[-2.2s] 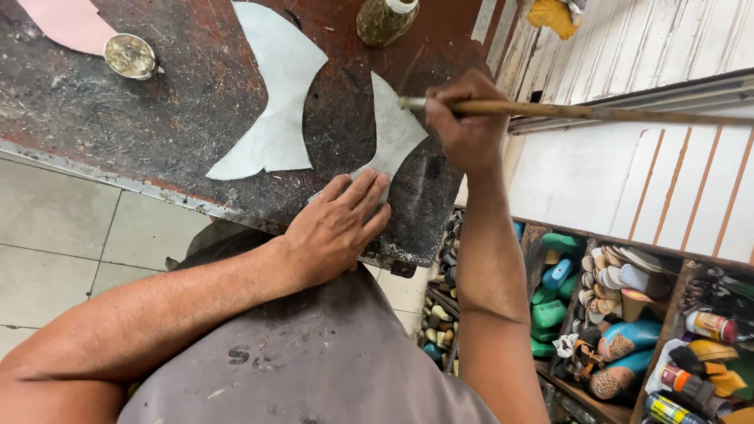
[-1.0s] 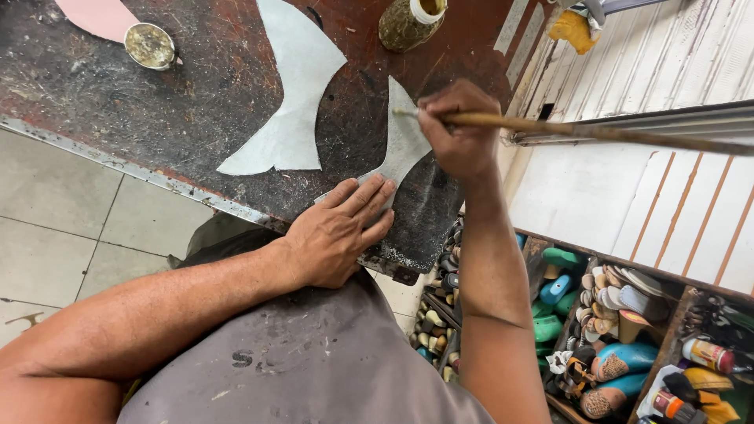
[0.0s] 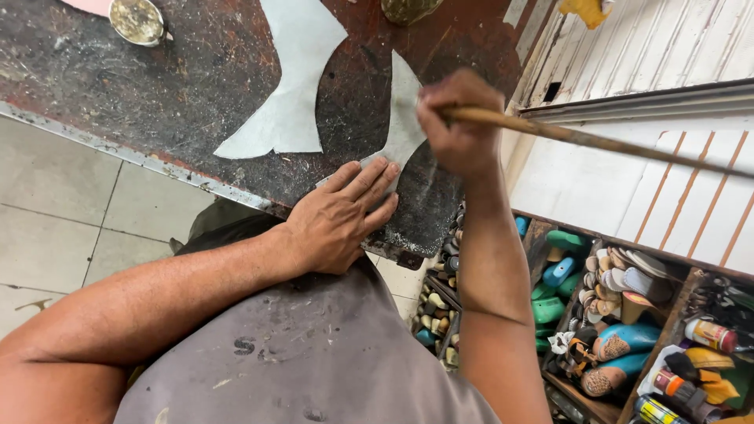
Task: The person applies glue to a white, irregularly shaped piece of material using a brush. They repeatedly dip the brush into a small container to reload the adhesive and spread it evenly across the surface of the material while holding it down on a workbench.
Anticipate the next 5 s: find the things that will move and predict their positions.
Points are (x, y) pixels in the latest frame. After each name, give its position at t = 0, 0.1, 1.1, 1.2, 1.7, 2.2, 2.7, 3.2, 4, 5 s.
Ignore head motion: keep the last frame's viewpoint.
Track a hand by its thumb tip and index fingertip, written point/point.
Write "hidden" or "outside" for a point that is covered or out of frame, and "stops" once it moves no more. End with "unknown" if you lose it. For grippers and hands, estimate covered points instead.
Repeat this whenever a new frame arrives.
long wooden-handled glue brush: (577, 138) (566, 127) (609, 152) (611, 176) (584, 153) (606, 168) (592, 139) (491, 92) (137, 307) hidden
white curved leather piece: (403, 133) (403, 133) (403, 133) (403, 133) (403, 133) (403, 133) (403, 133) (403, 133) outside outside
left hand: (361, 244)/(396, 196) (363, 242)/(396, 195) (355, 251)/(395, 195) (356, 251)/(394, 194) (356, 251)/(395, 194) (356, 251)/(397, 195) (366, 250)/(395, 195) (385, 268)/(408, 201) outside outside
right hand: (422, 99)/(427, 109) (432, 80)/(435, 93) (461, 125)/(471, 131) (462, 119)/(470, 127) (450, 99)/(457, 108) (471, 130)/(479, 139) (471, 83)/(474, 89) (455, 114)/(492, 77) (58, 335)/(43, 322) outside

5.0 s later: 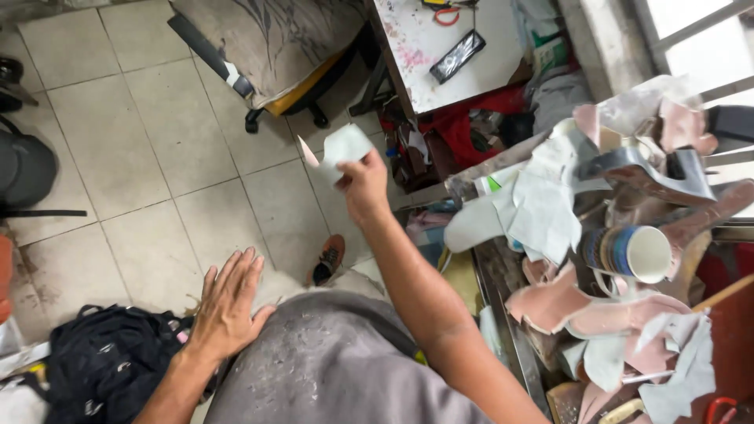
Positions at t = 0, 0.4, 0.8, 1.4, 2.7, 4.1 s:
white curved leather piece: (339, 151) (361, 92) (412, 42) (419, 48) hidden hidden
left hand: (271, 307)/(259, 257) (215, 201)/(201, 158) (189, 93)/(182, 56) (248, 45)/(245, 17) (304, 329)/(344, 322) outside
right hand: (339, 163)/(346, 144) (366, 79)/(370, 70) (419, 38)/(429, 30) (412, 58)/(421, 53) (311, 379)/(333, 378) outside

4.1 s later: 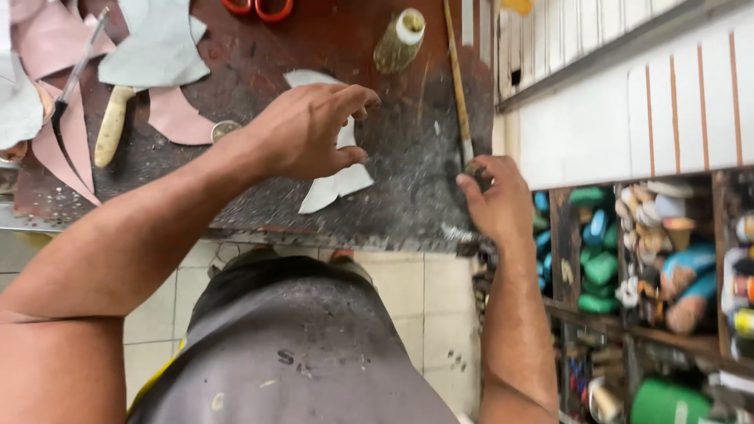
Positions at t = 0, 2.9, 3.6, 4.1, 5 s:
long wooden-handled glue brush: (457, 85) (541, 246) (525, 238) (584, 200) (351, 54)
white curved leather piece: (339, 168) (390, 176) (393, 162) (385, 164) (385, 164)
small glue jar with white rim: (399, 42) hidden hidden (242, 28) (260, 48)
left hand: (361, 158)/(370, 102) (397, 131)/(398, 123) (376, 224)/(378, 193) (257, 40)/(226, 18) (268, 77)/outside
right hand: (462, 178)/(472, 166) (486, 197)/(501, 180) (474, 194)/(489, 177) (493, 172)/(499, 161) (274, 54)/(269, 42)

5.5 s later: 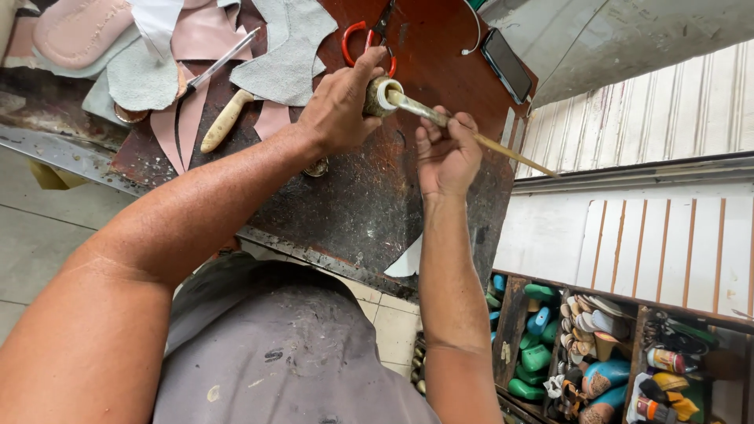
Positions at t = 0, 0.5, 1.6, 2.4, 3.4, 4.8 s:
long wooden-handled glue brush: (474, 137) (659, 255) (564, 230) (572, 247) (563, 241) (557, 339)
left hand: (379, 117)/(383, 48) (381, 150)/(374, 124) (426, 258)/(458, 177) stops
right hand: (449, 121)/(453, 116) (645, 231)/(683, 225) (471, 210)/(480, 212) (462, 220)/(469, 225) (460, 240)/(464, 247) (459, 289)/(467, 295)

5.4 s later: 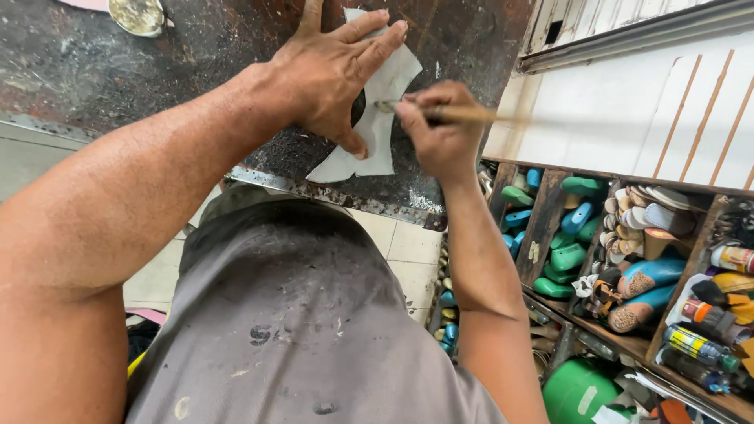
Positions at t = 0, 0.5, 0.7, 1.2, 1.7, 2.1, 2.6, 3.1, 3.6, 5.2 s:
long wooden-handled glue brush: (489, 117) (591, 128) (599, 111) (558, 102) (518, 213) (486, 263) (537, 296) (537, 238) (601, 96) outside
left hand: (366, 160)/(403, 24) (365, 162)/(403, 24) (365, 161)/(404, 24) (365, 163)/(406, 28) (362, 165)/(404, 27) (365, 161)/(402, 25) (359, 157)/(403, 28) (365, 160)/(403, 28) (368, 165)/(405, 22) outside
right hand: (402, 100)/(413, 105) (429, 75)/(428, 95) (461, 58)/(479, 66) (436, 52)/(450, 57) (405, 129)/(414, 146) (389, 159)/(404, 185) (412, 209)/(420, 223) (406, 166)/(418, 174) (471, 45)/(480, 55) outside

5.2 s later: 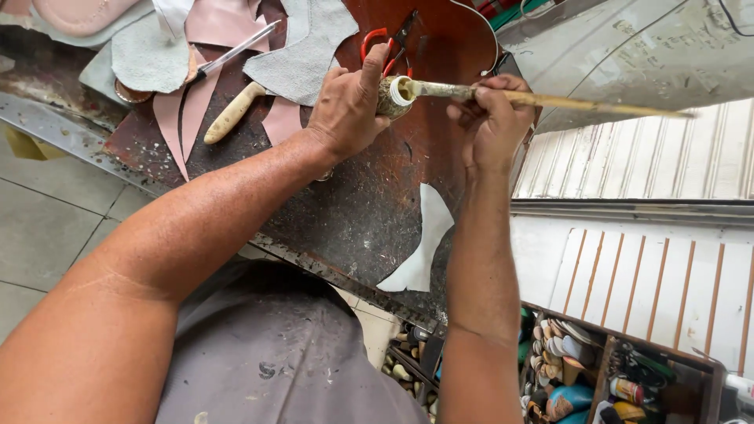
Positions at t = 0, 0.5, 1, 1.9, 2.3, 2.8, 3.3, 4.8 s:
long wooden-handled glue brush: (548, 101) (570, 180) (548, 235) (551, 226) (541, 215) (550, 232) (553, 231) (551, 258)
right hand: (477, 93)/(488, 87) (607, 178)/(594, 171) (471, 225)/(477, 221) (452, 213)/(468, 209) (450, 202)/(464, 201) (449, 206)/(464, 205) (451, 208)/(464, 207) (447, 232)/(459, 235)

